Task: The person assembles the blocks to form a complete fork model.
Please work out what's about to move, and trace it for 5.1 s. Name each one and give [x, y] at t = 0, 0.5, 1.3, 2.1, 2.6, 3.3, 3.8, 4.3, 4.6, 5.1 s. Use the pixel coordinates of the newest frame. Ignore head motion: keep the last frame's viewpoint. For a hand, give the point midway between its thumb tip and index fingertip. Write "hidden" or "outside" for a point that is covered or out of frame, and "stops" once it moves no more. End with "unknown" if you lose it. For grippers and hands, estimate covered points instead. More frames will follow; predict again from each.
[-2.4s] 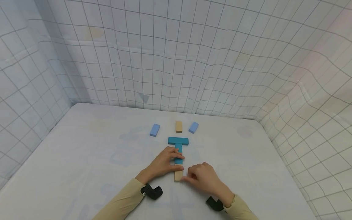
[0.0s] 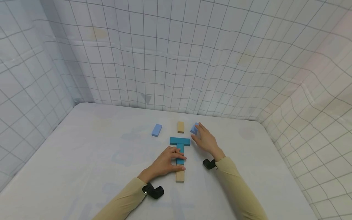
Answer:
light blue block: [195, 128] [195, 128] [193, 130] [192, 132] stops
right hand: [188, 130] [189, 131] [187, 134] [186, 136] stops

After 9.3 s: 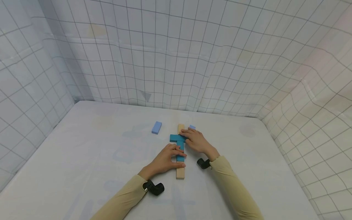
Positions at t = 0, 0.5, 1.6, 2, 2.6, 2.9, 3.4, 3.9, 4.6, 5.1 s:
left hand: [180, 161] [181, 161] [180, 161] [180, 161] [180, 161] [180, 161] [181, 162] [181, 162] [168, 142] [152, 131]

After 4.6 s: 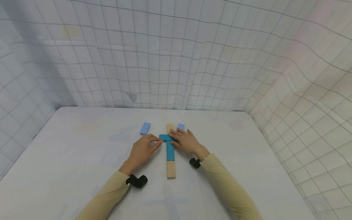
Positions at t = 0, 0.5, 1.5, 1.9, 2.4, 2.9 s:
light blue block: [145, 128] [145, 128] [156, 127] [157, 127] stops
left hand: [157, 142] [140, 132] [150, 133] [152, 134] stops

